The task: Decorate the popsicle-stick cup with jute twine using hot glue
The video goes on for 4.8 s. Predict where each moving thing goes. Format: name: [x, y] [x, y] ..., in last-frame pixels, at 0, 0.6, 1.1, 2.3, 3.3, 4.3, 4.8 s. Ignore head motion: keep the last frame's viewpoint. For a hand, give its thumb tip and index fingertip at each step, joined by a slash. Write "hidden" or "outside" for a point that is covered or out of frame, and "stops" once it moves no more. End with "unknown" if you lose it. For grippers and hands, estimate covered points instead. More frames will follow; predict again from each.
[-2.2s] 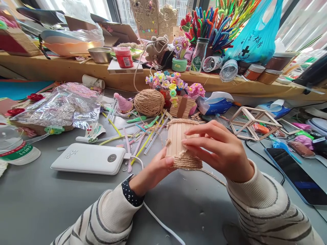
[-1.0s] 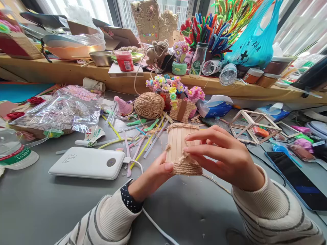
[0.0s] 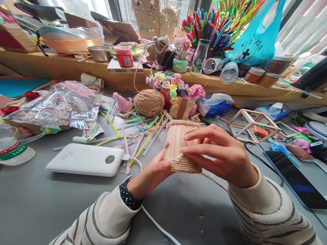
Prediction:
popsicle-stick cup with twine trim: [182, 146] [178, 142] [173, 141] [163, 137] [181, 142] stops
left hand: [173, 161]/[188, 145] [173, 159]/[183, 137] [177, 161]/[174, 134] [173, 156]/[162, 133] [169, 158]/[176, 136] [167, 148]/[178, 136] [168, 149]/[179, 138]
right hand: [191, 155]/[185, 153] [189, 153]/[182, 151] [194, 148]/[185, 142] [192, 145]/[181, 132] [192, 156]/[188, 155] [194, 148]/[188, 144] [193, 149]/[186, 147]

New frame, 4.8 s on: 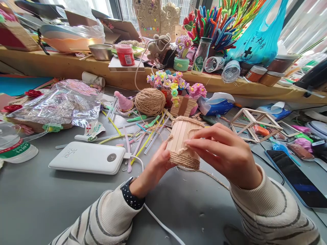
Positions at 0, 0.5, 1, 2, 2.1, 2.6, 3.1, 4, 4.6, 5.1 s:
popsicle-stick cup with twine trim: [184, 142] [184, 140] [184, 141] [159, 125] [160, 125] [160, 126] [165, 127] [169, 138] stops
pink hot glue gun: hidden hidden hidden [227, 146] [227, 146] [227, 146] [226, 142] [224, 129] [218, 131] [217, 131]
left hand: [169, 148]/[180, 137] [168, 144]/[181, 137] [170, 145]/[181, 139] [145, 130]/[159, 122] [146, 131]/[159, 123] [147, 130]/[159, 122] [154, 135]/[167, 127] [174, 159]/[161, 130] stops
right hand: [195, 148]/[188, 145] [198, 139]/[191, 135] [193, 144]/[186, 143] [178, 151]/[177, 151] [180, 150]/[177, 150] [218, 128]/[217, 130] [216, 148]/[220, 146] [222, 137]/[232, 132] [217, 141]/[227, 133] [216, 142]/[227, 132]

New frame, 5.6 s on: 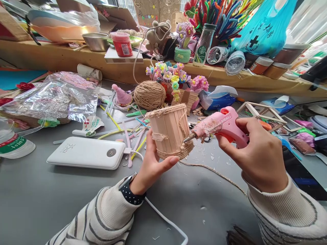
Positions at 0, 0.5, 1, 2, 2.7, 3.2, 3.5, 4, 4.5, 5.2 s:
popsicle-stick cup with twine trim: [170, 132] [170, 132] [170, 132] [170, 131] [170, 132] [144, 119] [123, 108] [136, 113] [149, 118] [150, 121]
pink hot glue gun: [221, 124] [222, 123] [228, 122] [240, 125] [233, 129] [223, 126] [218, 124] [231, 134] [221, 141] [218, 143]
left hand: [178, 155]/[163, 124] [178, 155]/[163, 127] [178, 153]/[163, 126] [180, 148]/[162, 125] [180, 146]/[161, 126] unknown
right hand: [218, 136]/[231, 126] [219, 135]/[233, 124] [221, 134]/[243, 120] [227, 135]/[241, 125] [224, 133]/[235, 131] [220, 132]/[238, 125] [220, 130]/[230, 125] [230, 139]/[239, 136] [220, 145]/[225, 146] [213, 143]/[213, 140]

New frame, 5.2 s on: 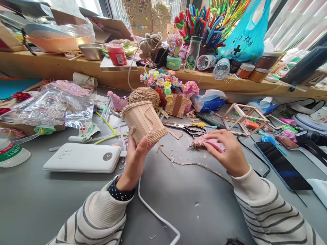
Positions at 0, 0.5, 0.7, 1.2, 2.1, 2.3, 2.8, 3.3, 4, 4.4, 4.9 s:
popsicle-stick cup with twine trim: [144, 125] [144, 125] [145, 125] [146, 125] [147, 126] [147, 126] [157, 125] [155, 124] [155, 124] [155, 125] [176, 141]
left hand: [145, 135]/[142, 119] [146, 137]/[142, 120] [148, 137]/[145, 121] [148, 137]/[147, 123] [148, 137]/[146, 123] [149, 137]/[148, 123] [146, 135]/[149, 124] [144, 134]/[151, 127] [141, 131]/[155, 126] [137, 128]/[154, 125] [153, 137]/[165, 130]
right hand: [204, 143]/[205, 140] [173, 149]/[174, 152] [172, 149]/[174, 153] [174, 148]/[172, 150] [175, 149]/[175, 150] [176, 148]/[175, 150] [176, 147]/[175, 151] [174, 148]/[174, 151] [174, 148]/[176, 154] [182, 141]/[180, 141] [200, 132]/[198, 131]

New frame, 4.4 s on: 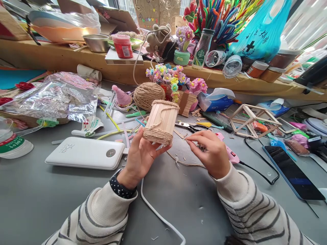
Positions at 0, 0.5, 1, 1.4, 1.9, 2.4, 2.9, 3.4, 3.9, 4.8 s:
popsicle-stick cup with twine trim: [161, 122] [184, 140] [185, 145] stops
left hand: [143, 125]/[159, 122] [159, 136]/[171, 129] [174, 152]/[177, 136] [176, 151]/[177, 137] [175, 148]/[176, 137] [175, 148]/[176, 136] [175, 147]/[176, 136] [175, 147]/[176, 136] [175, 148]/[176, 135] [175, 150]/[177, 136]
right hand: [189, 140]/[186, 140] [212, 133]/[210, 131] [205, 136]/[202, 135] [195, 146]/[189, 143] [190, 151]/[185, 148] [189, 152]/[185, 149] [189, 152]/[184, 149] [189, 152]/[185, 148] [197, 153]/[186, 145] [220, 169]/[181, 149]

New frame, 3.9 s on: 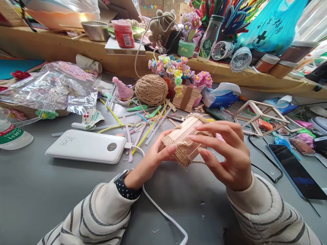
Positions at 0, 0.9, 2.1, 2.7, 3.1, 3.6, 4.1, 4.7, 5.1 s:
popsicle-stick cup with twine trim: [187, 139] [189, 140] [189, 140] [186, 136] [168, 127] [170, 127] [189, 142] stops
left hand: [178, 144]/[179, 130] [178, 146]/[180, 131] [178, 146]/[179, 132] [179, 153]/[174, 127] [176, 158]/[145, 122] [177, 160]/[147, 123] [175, 162]/[173, 131] [175, 158]/[177, 133] [175, 156]/[177, 133]
right hand: [202, 149]/[190, 140] [228, 166]/[184, 144] [221, 166]/[184, 147] [225, 170]/[189, 137] [199, 186]/[185, 141] [189, 187]/[180, 144] [211, 196]/[186, 144] [229, 195]/[183, 153] [225, 194]/[181, 153]

